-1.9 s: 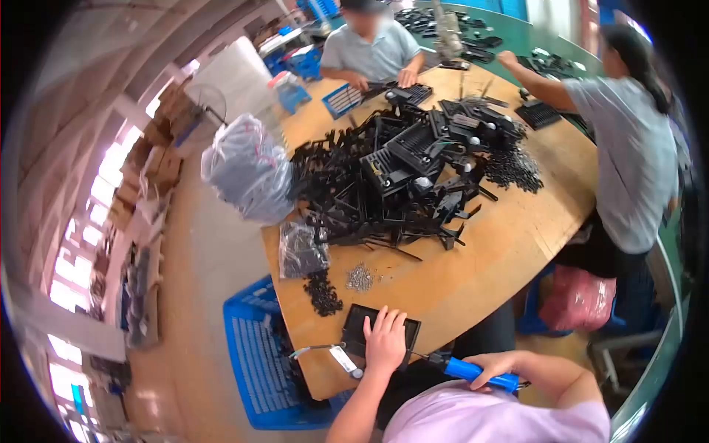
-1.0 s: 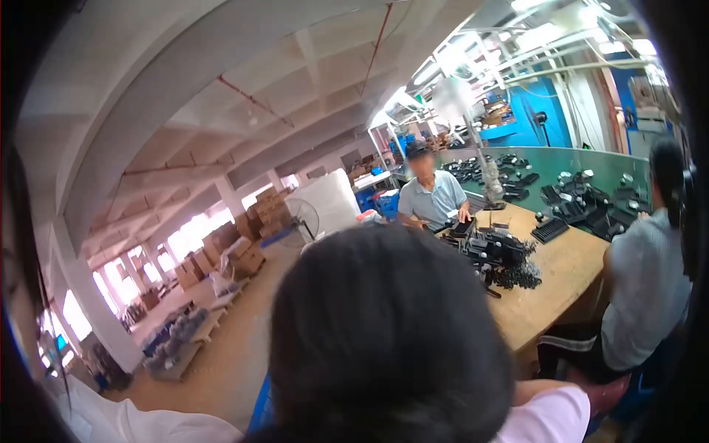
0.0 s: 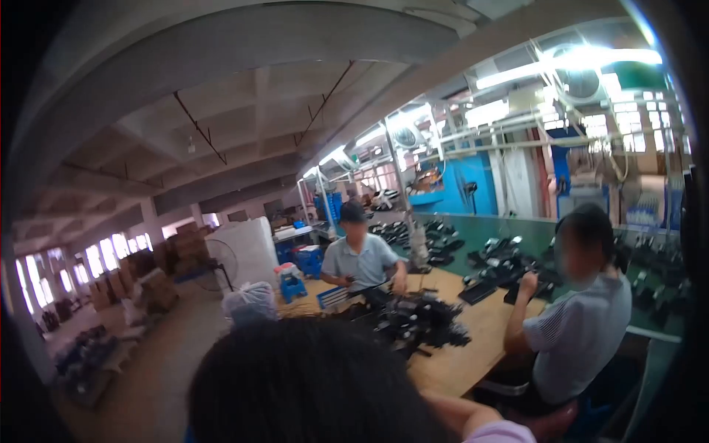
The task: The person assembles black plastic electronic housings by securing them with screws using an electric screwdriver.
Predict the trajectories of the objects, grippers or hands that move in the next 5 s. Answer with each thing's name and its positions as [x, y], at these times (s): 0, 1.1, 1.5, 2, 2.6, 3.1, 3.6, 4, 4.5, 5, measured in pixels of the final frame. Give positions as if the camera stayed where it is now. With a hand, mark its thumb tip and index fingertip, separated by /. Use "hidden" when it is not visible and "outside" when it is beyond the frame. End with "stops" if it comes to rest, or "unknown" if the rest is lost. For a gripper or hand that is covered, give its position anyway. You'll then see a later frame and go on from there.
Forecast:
left hand: [341, 422]/[342, 415] outside/[258, 436] stops
right hand: [385, 414]/[386, 401] [384, 420]/[382, 417] stops

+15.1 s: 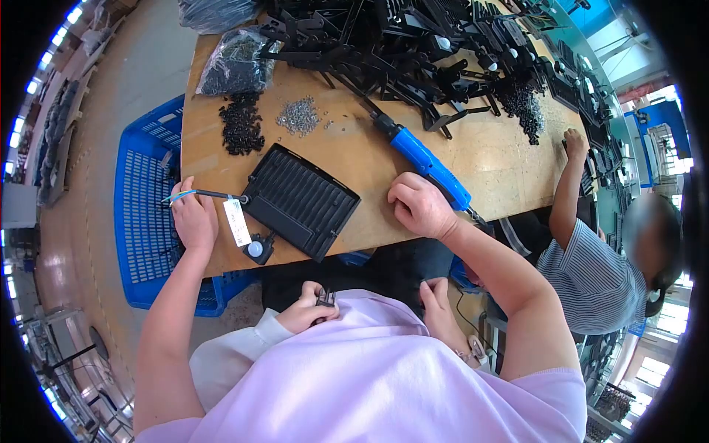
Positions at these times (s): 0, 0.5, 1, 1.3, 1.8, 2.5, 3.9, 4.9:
blue electric screwdriver: [427, 165] [427, 165] [427, 165] [427, 165] [427, 165] [427, 165] [423, 167] [404, 296]
left hand: [201, 192]/[188, 178] [200, 193]/[188, 178] [201, 196]/[188, 178] [200, 196]/[188, 178] [200, 196]/[188, 178] [196, 194]/[185, 178] [320, 234]/[317, 208] [306, 201]/[306, 175]

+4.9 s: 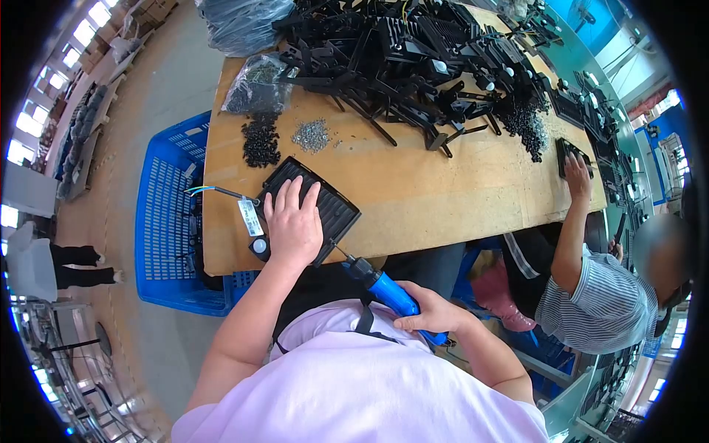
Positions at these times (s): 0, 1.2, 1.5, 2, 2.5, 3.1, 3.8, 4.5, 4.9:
blue electric screwdriver: [401, 303] [398, 300] [416, 301] [448, 282] [421, 195] [430, 190] stops
black ribbed housing with sensor and cable: [308, 210] [305, 211] [307, 210] [301, 211] [262, 227] [213, 247] hidden hidden hidden
left hand: [314, 209]/[315, 185] [314, 211]/[314, 185] [329, 218]/[334, 183] [326, 222]/[330, 195] [212, 200]/[218, 196] [185, 270]/[197, 266] [176, 245]/[174, 244] [426, 27]/[412, 30] [447, 21]/[435, 22]
right hand: [392, 327]/[390, 285] [392, 322]/[381, 297] [412, 330]/[413, 286] [434, 305]/[442, 272] [415, 225]/[429, 176] [423, 217]/[434, 175] [421, 220]/[434, 181] [431, 224]/[439, 189] [434, 224]/[440, 190]

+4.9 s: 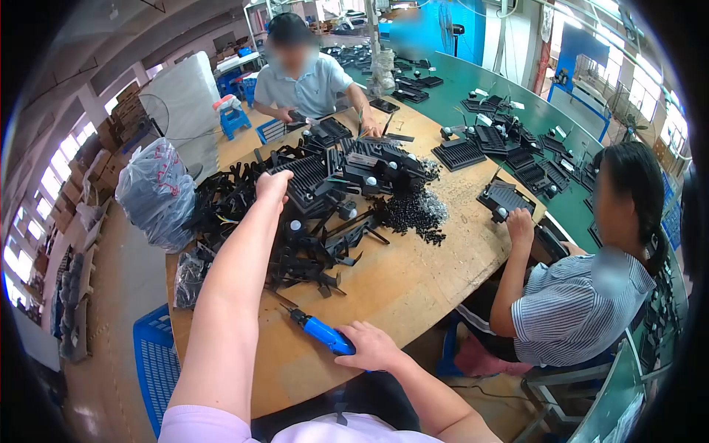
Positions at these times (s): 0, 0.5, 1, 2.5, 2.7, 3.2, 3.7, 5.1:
black ribbed housing with sensor and cable: [305, 182] [252, 190] [246, 381] [270, 366] stops
black mounting bracket: hidden hidden hidden hidden [228, 248] [234, 202] [213, 248] [264, 398]
left hand: [291, 174]/[284, 178] [223, 185]/[222, 181] [227, 403]/[223, 391] [209, 264]/[206, 249] [227, 258]/[226, 246] [233, 204]/[230, 204] [208, 269]/[208, 259] [271, 411]/[270, 406]

